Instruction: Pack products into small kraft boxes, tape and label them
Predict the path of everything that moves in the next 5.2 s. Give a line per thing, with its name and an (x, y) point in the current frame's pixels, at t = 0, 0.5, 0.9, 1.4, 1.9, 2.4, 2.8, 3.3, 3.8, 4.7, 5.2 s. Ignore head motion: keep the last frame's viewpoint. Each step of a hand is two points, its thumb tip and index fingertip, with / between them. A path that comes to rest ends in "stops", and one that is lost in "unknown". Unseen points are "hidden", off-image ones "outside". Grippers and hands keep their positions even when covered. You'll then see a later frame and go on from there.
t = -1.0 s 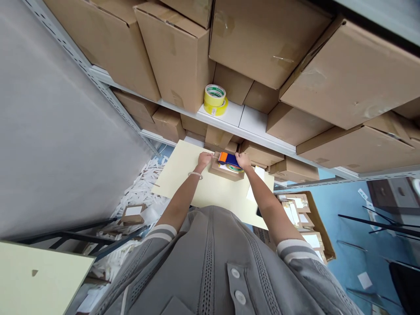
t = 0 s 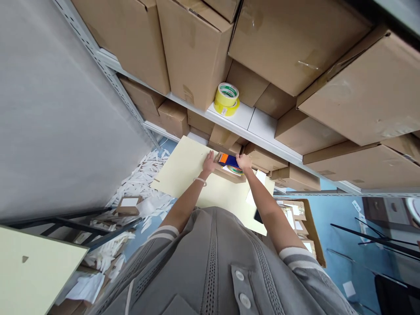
blue and orange tape dispenser: (230, 161) (230, 161) (229, 162) (265, 171) (257, 175) (246, 191) (257, 186) (275, 173) (274, 148) (259, 124) (261, 123)
left hand: (216, 160)/(213, 153) (221, 174)/(225, 155) (221, 174)/(226, 155) (220, 174)/(225, 153) stops
right hand: (238, 154)/(238, 160) (238, 155)/(238, 161) (237, 155)/(237, 160) (271, 165)/(272, 172) (262, 169)/(262, 173) (248, 185)/(249, 188) (266, 180)/(265, 188) (282, 165)/(281, 174) (292, 137)/(279, 148) (266, 131)/(269, 125) (245, 168)/(244, 169)

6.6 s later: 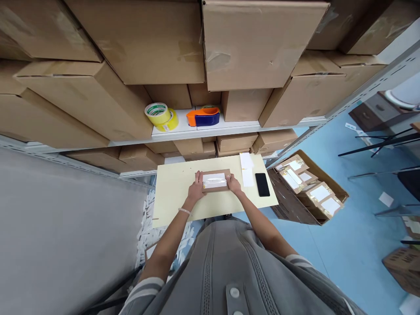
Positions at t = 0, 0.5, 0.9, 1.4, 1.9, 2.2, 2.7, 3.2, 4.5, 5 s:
small kraft box: (215, 181) (215, 196) (214, 186) (213, 189) (212, 189) (216, 188) stops
white adhesive label: (248, 178) (248, 178) (248, 178) (248, 178) (248, 174) (247, 178) (253, 184) (251, 180) (249, 190) (250, 184)
left hand: (205, 195)/(203, 173) (206, 207)/(202, 183) (202, 188)/(196, 179) (202, 188)/(199, 182) (201, 188)/(198, 185) (220, 186)/(217, 177) (249, 174)/(249, 175) (250, 176)/(248, 181) (248, 177)/(249, 183) (251, 175)/(251, 179)
right hand: (227, 177)/(228, 178) (228, 183)/(231, 188) (228, 183)/(229, 184) (229, 189)/(229, 191) (247, 181)/(250, 178) (246, 174)/(249, 172) (252, 172)/(251, 176) (246, 171)/(247, 171) (243, 174)/(244, 175) (243, 169)/(245, 169)

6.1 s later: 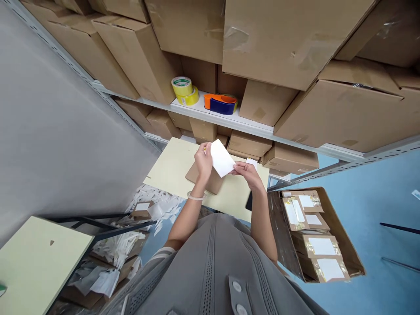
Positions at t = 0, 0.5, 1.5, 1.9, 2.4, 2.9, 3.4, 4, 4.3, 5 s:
white adhesive label: (222, 158) (226, 149) (219, 160) (184, 157) (119, 143) (104, 134) (101, 137) (65, 158) (42, 168) (56, 169)
white label backing paper: hidden hidden hidden hidden hidden hidden hidden (84, 148) (102, 136) hidden
left hand: (209, 144)/(212, 145) (229, 156)/(235, 151) (218, 156)/(224, 150) (182, 151)/(190, 148) (113, 144)/(124, 144) (91, 146)/(100, 146) (85, 146)/(94, 149) (40, 161)/(51, 162) (14, 178)/(25, 179) (47, 167)/(56, 168)
right hand: (233, 166)/(231, 166) (234, 156)/(232, 158) (222, 153)/(219, 157) (185, 148)/(185, 154) (113, 141)/(117, 148) (91, 143)/(94, 148) (89, 147)/(88, 151) (100, 143)/(98, 146) (111, 137)/(112, 140) (103, 147)/(99, 137)

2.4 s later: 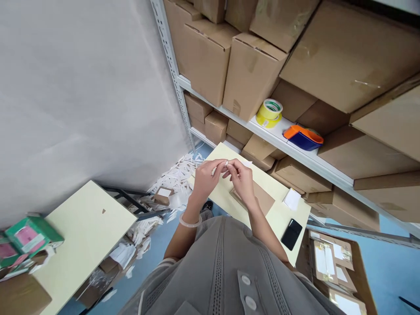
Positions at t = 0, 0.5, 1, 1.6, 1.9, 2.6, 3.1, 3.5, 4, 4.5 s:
white adhesive label: (228, 165) (208, 147) (203, 148) (157, 152) (136, 155) (148, 160) (223, 161) (279, 184) (271, 184) (265, 190)
white label backing paper: hidden hidden hidden (181, 151) (195, 142) hidden hidden hidden hidden hidden
left hand: (223, 165)/(228, 164) (194, 155)/(197, 155) (187, 153)/(190, 155) (141, 151)/(146, 153) (117, 160)/(122, 162) (143, 157)/(146, 159) (227, 161)/(231, 162) (263, 176)/(262, 173) (266, 178)/(260, 178) (257, 183)/(252, 183)
right hand: (229, 165)/(224, 169) (198, 154)/(196, 158) (190, 155)/(188, 158) (196, 152)/(194, 154) (204, 147)/(203, 149) (191, 152)/(189, 141) (231, 165)/(232, 164) (301, 194)/(298, 193) (302, 203)/(301, 209) (281, 196)/(275, 199)

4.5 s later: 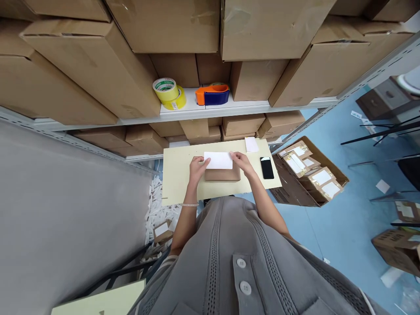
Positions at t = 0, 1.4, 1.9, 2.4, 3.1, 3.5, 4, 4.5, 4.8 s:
small kraft box: (222, 171) (221, 171) (220, 164) (221, 167) (219, 156) (217, 161) (214, 167) stops
white adhesive label: (218, 160) (235, 163) (230, 163) (229, 159) (233, 159) (231, 159) (234, 156) (228, 162) (229, 154)
left hand: (209, 159)/(206, 163) (201, 166)/(200, 165) (202, 166)/(201, 168) (199, 161)/(200, 163) (202, 165)/(205, 168) unknown
right hand: (229, 154)/(230, 159) (240, 169)/(240, 168) (236, 167)/(236, 169) (236, 163)/(237, 164) (237, 165)/(237, 165) (237, 164)/(237, 164) (238, 161)/(239, 163) (235, 162)/(235, 165) (240, 156)/(236, 160)

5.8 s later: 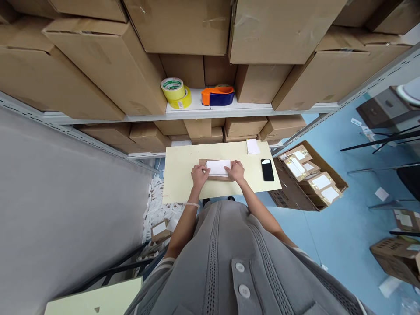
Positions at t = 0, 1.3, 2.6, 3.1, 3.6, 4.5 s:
left hand: (209, 170)/(207, 172) (207, 170)/(206, 172) (207, 174)/(198, 169) (206, 173)/(198, 168) (206, 171)/(202, 170) (207, 172)/(204, 171)

